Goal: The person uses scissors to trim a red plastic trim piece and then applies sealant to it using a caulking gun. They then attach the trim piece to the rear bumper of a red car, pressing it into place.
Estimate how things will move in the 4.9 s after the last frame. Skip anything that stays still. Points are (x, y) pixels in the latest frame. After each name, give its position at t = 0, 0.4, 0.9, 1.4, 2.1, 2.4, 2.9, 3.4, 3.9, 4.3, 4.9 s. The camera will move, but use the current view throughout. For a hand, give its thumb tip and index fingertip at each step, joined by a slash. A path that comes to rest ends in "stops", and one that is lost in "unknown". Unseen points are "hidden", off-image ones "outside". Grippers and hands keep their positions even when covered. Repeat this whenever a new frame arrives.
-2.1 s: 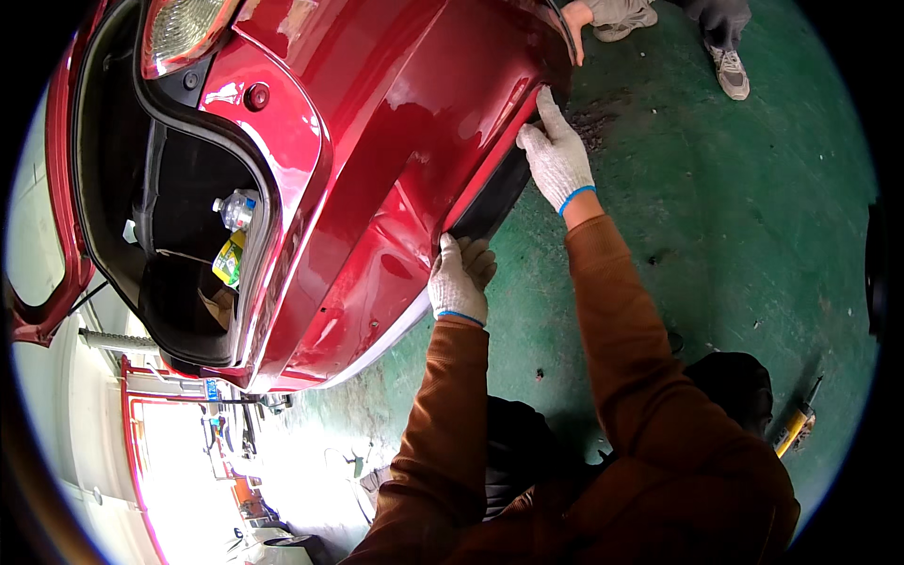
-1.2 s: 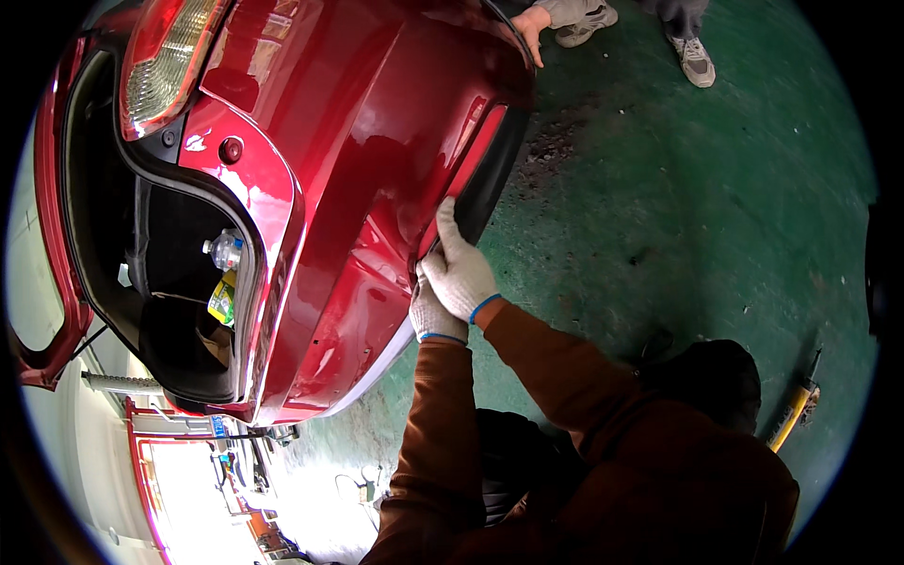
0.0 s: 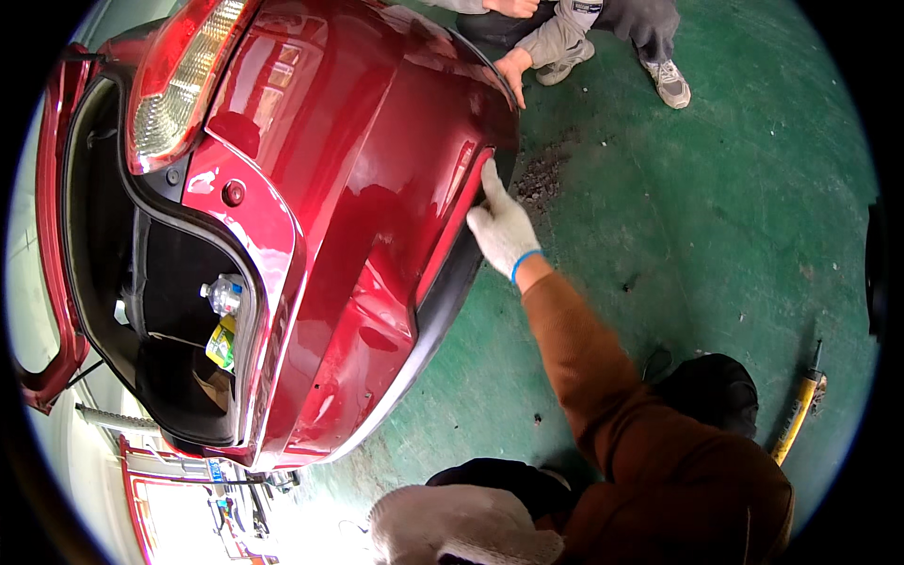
cigarette: hidden hidden (338, 411) (185, 373) (220, 292) (221, 283) stops
left hand: outside/(499, 564) outside/(512, 522) (306, 557)/(321, 398) (194, 400)/(183, 372) (228, 301)/(217, 286) (228, 298)/(216, 281) stops
right hand: (475, 211)/(490, 160) (458, 246)/(483, 190) (458, 249)/(485, 192) (454, 250)/(482, 199) (445, 290)/(449, 236) (440, 306)/(452, 246) (439, 296)/(457, 237) (473, 209)/(497, 161) (464, 243)/(488, 188) (428, 338)/(437, 279) (454, 265)/(475, 218)

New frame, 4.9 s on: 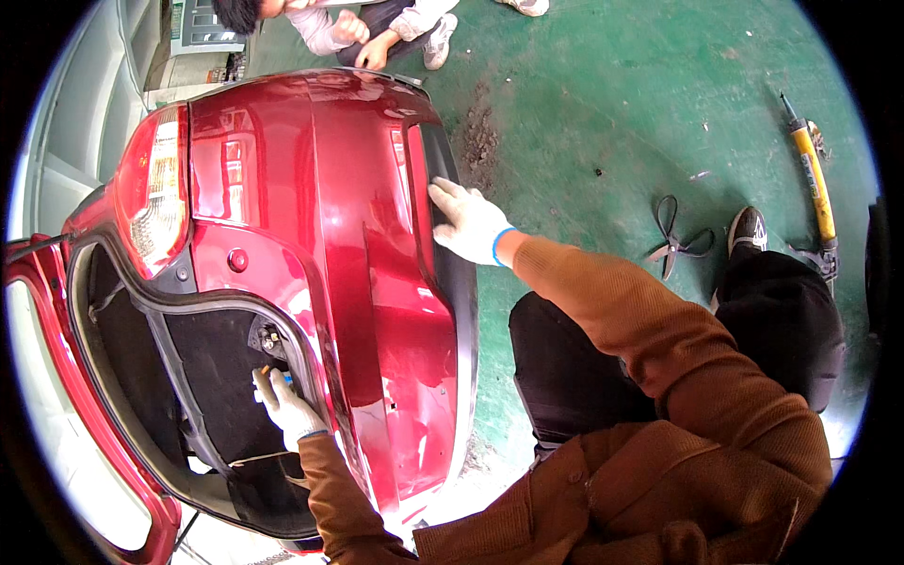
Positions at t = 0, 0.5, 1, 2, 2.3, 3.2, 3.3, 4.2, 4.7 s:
cigarette: (263, 370) (261, 377) (261, 370) (262, 368) (263, 363) (259, 368) (259, 373) (273, 347) (273, 348)
left hand: (272, 375)/(257, 370) (270, 383)/(257, 375) (274, 376)/(260, 373) (272, 357)/(263, 358) (272, 355)/(263, 354) (269, 361)/(259, 361) (268, 364)/(259, 363) (278, 348)/(270, 338) (281, 348)/(267, 339)
right hand: (442, 230)/(436, 186) (432, 177)/(418, 147) (433, 183)/(419, 152) (507, 302)/(503, 305) (407, 338)/(399, 337) (328, 352)/(292, 342) (326, 357)/(291, 349) (669, 247)/(674, 238) (644, 248)/(650, 244)

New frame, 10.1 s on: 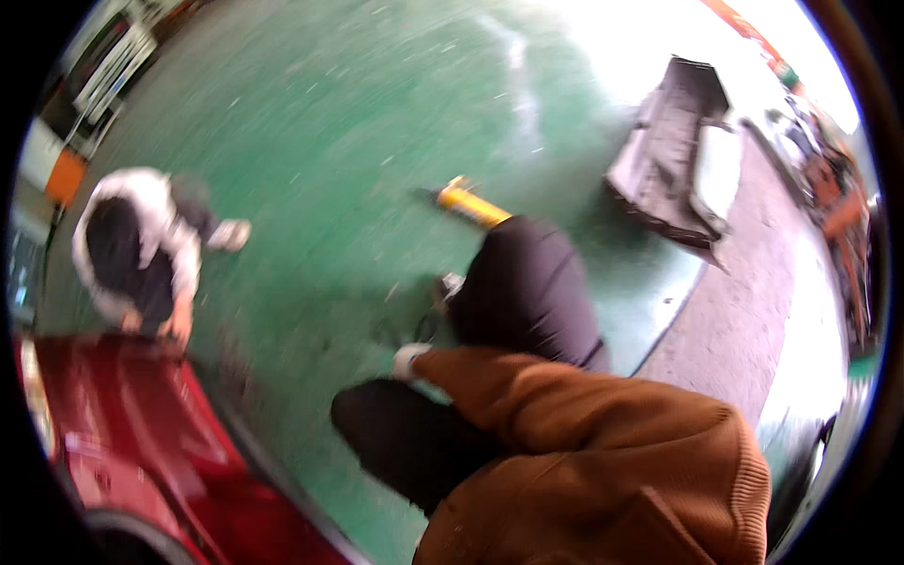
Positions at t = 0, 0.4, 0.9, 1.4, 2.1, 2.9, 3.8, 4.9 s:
left hand: outside outside outside outside/(395, 564) unknown
right hand: (403, 370)/(410, 367) (404, 361)/(413, 363) (436, 349)/(440, 345) (452, 320)/(457, 323) (463, 390)/(471, 388) (474, 453)/(479, 454) (414, 359)/(413, 366) (405, 472)/(403, 472)

